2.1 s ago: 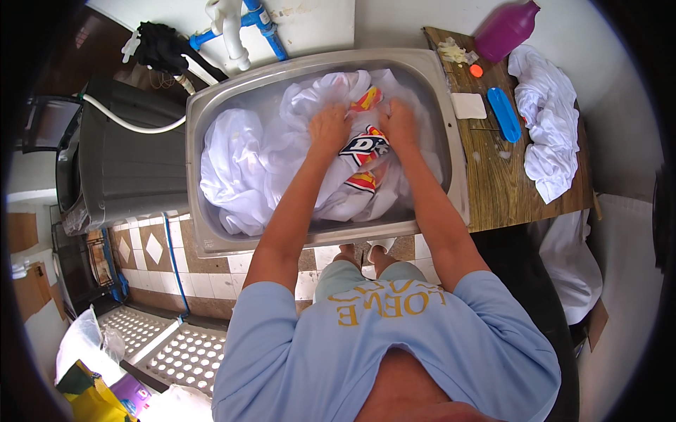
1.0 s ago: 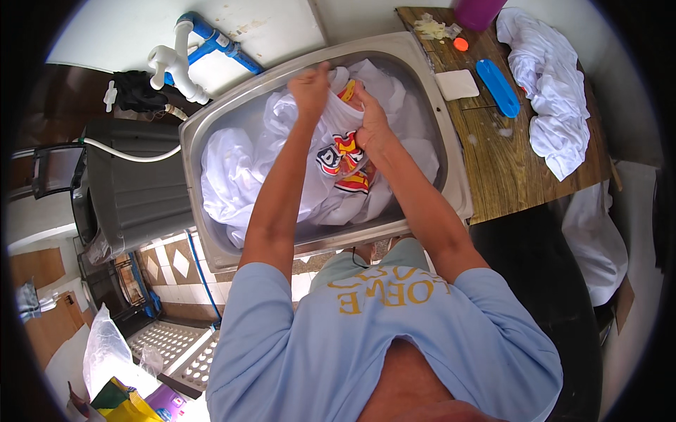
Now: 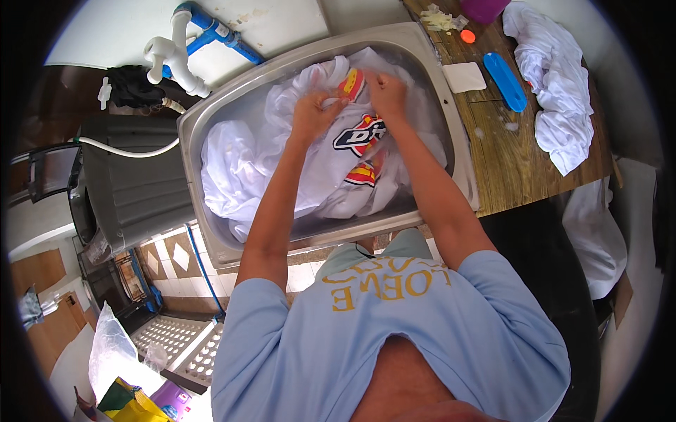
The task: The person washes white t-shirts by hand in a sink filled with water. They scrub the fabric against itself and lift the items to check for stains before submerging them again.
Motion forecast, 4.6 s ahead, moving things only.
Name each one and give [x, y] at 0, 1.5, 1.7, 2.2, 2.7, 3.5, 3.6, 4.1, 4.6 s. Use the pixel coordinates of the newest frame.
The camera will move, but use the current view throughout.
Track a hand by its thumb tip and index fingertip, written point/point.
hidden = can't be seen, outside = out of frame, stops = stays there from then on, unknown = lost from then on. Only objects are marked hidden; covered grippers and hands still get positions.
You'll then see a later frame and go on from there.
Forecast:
white t-shirt with Dickies logo: [336, 137] [329, 140] [327, 142] [334, 141] [331, 161] [284, 180] [279, 176] [255, 180] [280, 168]
left hand: [342, 100]/[336, 101] [359, 57]/[345, 59] [374, 45]/[371, 53] [272, 136]/[269, 130] [301, 169]/[288, 166] [159, 231]/[161, 220] [159, 224]/[161, 213] [124, 224]/[123, 206] [170, 181]/[171, 169]
right hand: [366, 73]/[377, 88] [381, 60]/[364, 69] [350, 93]/[349, 85] [442, 55]/[405, 76] [398, 169]/[387, 162] [358, 74]/[353, 67] [370, 62]/[365, 53] [332, 100]/[330, 88] [359, 26]/[347, 35]

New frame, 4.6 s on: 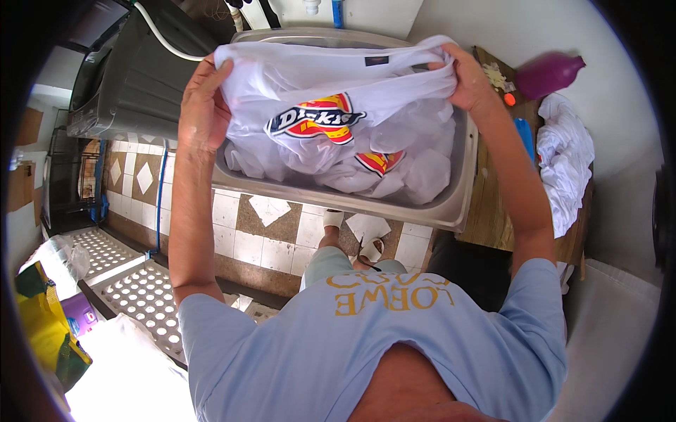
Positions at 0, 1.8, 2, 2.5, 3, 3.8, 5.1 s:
white t-shirt with Dickies logo: [322, 111] [422, 64] [379, 132] [363, 132] [375, 119] [347, 123] [348, 115]

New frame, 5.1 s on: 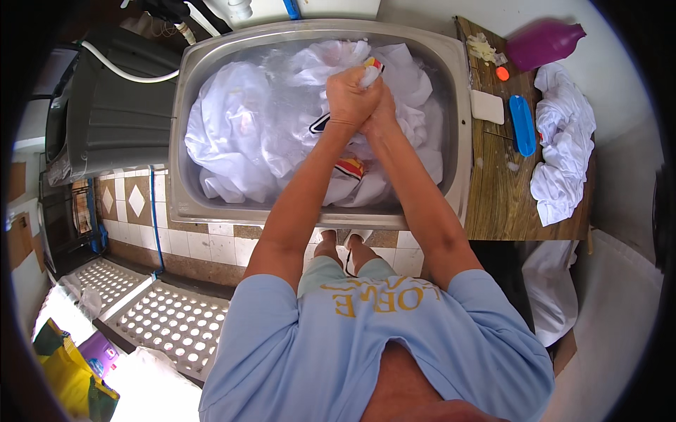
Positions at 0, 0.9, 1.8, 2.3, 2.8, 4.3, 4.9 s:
white t-shirt with Dickies logo: [327, 114] [379, 73] [420, 77] [391, 100] [366, 103] [380, 111] [396, 51]
left hand: [378, 79]/[370, 82] [308, 99]/[311, 86] [351, 63]/[362, 40] [435, 25]/[438, 7] [353, 106]/[327, 72] [410, 102]/[403, 91] [325, 50]/[325, 24]

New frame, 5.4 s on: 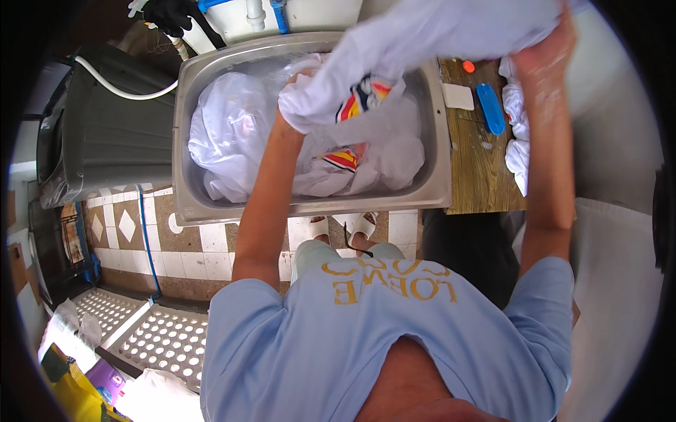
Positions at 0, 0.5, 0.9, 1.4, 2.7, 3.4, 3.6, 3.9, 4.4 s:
white t-shirt with Dickies logo: [391, 53] [346, 94] [341, 110] [337, 109] [394, 57] [348, 111] [346, 111] [354, 84] [409, 30]
left hand: [312, 74]/[322, 70] [342, 53]/[340, 48] [307, 93]/[295, 86] [293, 68]/[284, 79] unknown
right hand: outside [341, 104]/[348, 67] [369, 87]/[376, 71] [378, 40]/[386, 33] outside [350, 105]/[357, 95] [352, 99]/[356, 87] [362, 40]/[358, 31] unknown

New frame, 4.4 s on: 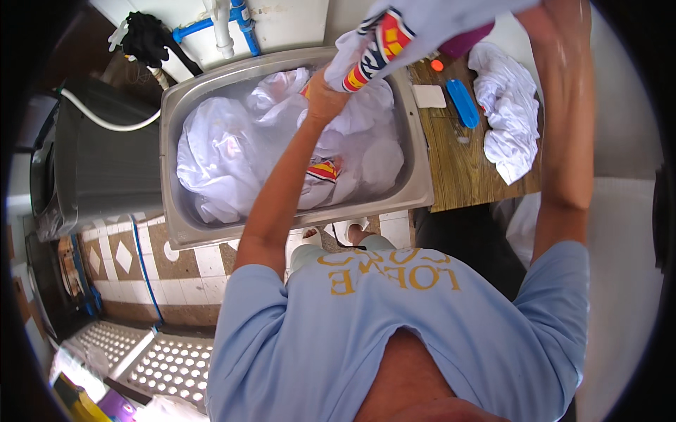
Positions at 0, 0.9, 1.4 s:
white t-shirt with Dickies logo: [391, 42] [337, 70] [363, 114]
left hand: [374, 84]/[362, 63] [299, 87]/[324, 84] [332, 84]/[347, 88]

